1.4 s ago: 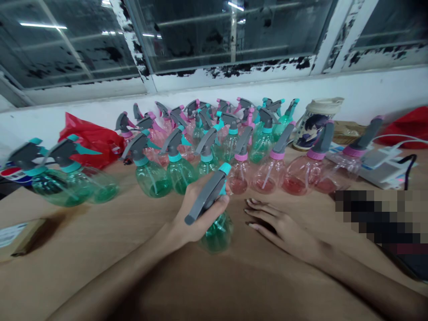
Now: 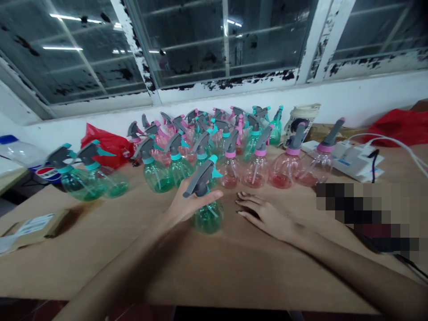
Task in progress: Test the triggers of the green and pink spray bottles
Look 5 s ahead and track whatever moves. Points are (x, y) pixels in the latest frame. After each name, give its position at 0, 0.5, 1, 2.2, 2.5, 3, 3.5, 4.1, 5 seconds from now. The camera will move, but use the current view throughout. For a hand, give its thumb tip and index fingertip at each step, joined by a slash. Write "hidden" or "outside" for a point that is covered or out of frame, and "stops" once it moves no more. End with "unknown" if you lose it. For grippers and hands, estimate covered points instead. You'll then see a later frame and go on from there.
green spray bottle: (205, 202) (184, 206) (111, 197) (127, 177) (126, 171) stops
green spray bottle: (152, 167) (152, 167) (152, 167) (152, 172) (151, 174) (146, 215) (202, 233) (210, 201) (219, 197)
left hand: (214, 192)/(213, 183) (185, 203)/(183, 199) (109, 193)/(109, 192) (124, 174)/(121, 165) (103, 192)/(101, 181) (145, 212)/(145, 183) (217, 210)/(223, 188) (219, 187)/(226, 178) (228, 187)/(232, 186)
right hand: (243, 214)/(235, 204) (243, 215)/(236, 204) (225, 208)/(225, 202) (141, 177)/(160, 165) (139, 181)/(157, 169) (144, 219)/(159, 199) (192, 254)/(210, 211) (245, 219)/(241, 204) (244, 222)/(239, 198)

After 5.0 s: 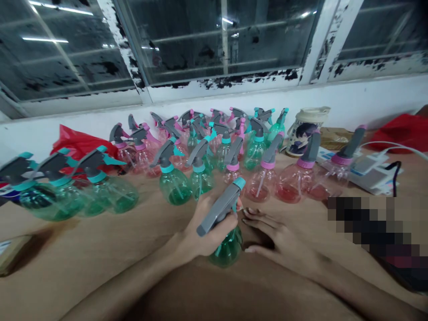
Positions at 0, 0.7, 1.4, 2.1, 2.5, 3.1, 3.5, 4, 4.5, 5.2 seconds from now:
green spray bottle: (224, 228) (223, 226) (223, 225) (224, 226) (223, 222) (224, 222) (222, 222) (221, 223) (221, 221) (222, 219)
left hand: (235, 214)/(240, 213) (235, 212)/(241, 205) (232, 211)/(239, 207) (235, 212)/(240, 211) (232, 205)/(233, 205) (233, 208)/(237, 199) (233, 208)/(235, 205) (231, 207)/(237, 205) (230, 205)/(236, 200) (231, 204)/(242, 191)

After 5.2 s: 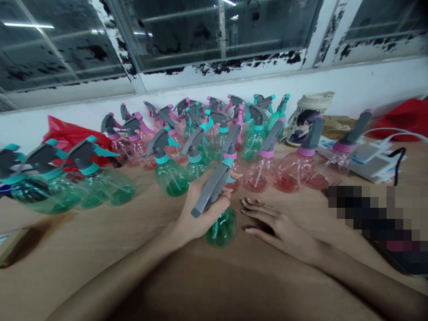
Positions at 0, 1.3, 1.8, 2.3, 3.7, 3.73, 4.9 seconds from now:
green spray bottle: (217, 210) (215, 209) (215, 209) (215, 208) (216, 206) (216, 206) (131, 189)
left hand: (227, 194)/(238, 181) (229, 193)/(239, 180) (228, 191)/(236, 180) (228, 191)/(231, 190) (231, 199)/(223, 176) (231, 202)/(222, 178) (136, 184)/(132, 180)
right hand: (251, 232)/(242, 211) (251, 232)/(242, 210) (252, 232)/(241, 210) (251, 232)/(241, 211) (251, 233)/(241, 211) (251, 233)/(241, 211) (165, 185)/(173, 165)

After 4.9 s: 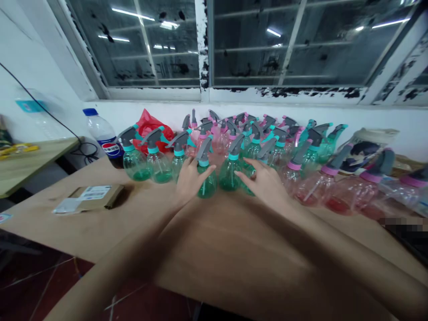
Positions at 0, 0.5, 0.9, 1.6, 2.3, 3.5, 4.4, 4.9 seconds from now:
green spray bottle: (204, 170) (206, 163) stops
green spray bottle: (232, 164) (232, 164) (232, 164) (231, 178) (234, 183) (265, 227) (273, 217) (273, 205)
left hand: (213, 166)/(206, 164) (215, 159)/(207, 155) (215, 159)/(207, 154) (206, 179)/(198, 160) (189, 163)/(173, 157) (277, 212)/(289, 197) (284, 206)/(294, 201) (287, 194)/(291, 194)
right hand: (241, 172)/(244, 158) (228, 168)/(239, 154) (223, 168)/(237, 157) (224, 186)/(236, 172) (225, 193)/(240, 181) (302, 236)/(292, 210) (296, 236)/(286, 213) (296, 235)/(286, 212)

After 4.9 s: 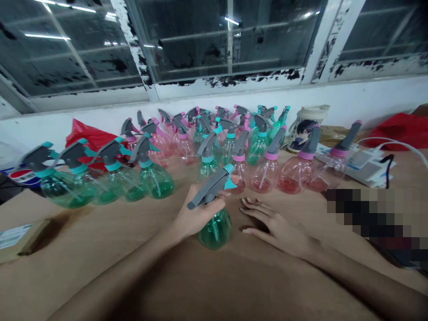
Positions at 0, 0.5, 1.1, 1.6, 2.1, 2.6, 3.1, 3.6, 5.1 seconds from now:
left hand: (223, 198)/(229, 195) (224, 197)/(230, 200) (225, 196)/(232, 196) (224, 197)/(227, 202) (221, 197)/(223, 202) (222, 196)/(230, 188) (224, 196)/(224, 206) (222, 197)/(224, 203) unknown

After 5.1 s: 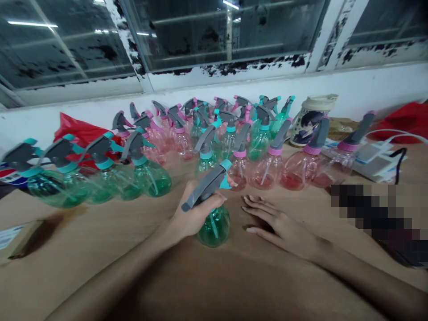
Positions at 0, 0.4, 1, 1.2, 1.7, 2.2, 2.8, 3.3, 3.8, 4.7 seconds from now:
green spray bottle: hidden (210, 209) (211, 207) (211, 207) (209, 208) (210, 208) (211, 208) (212, 209) (212, 210) (168, 187)

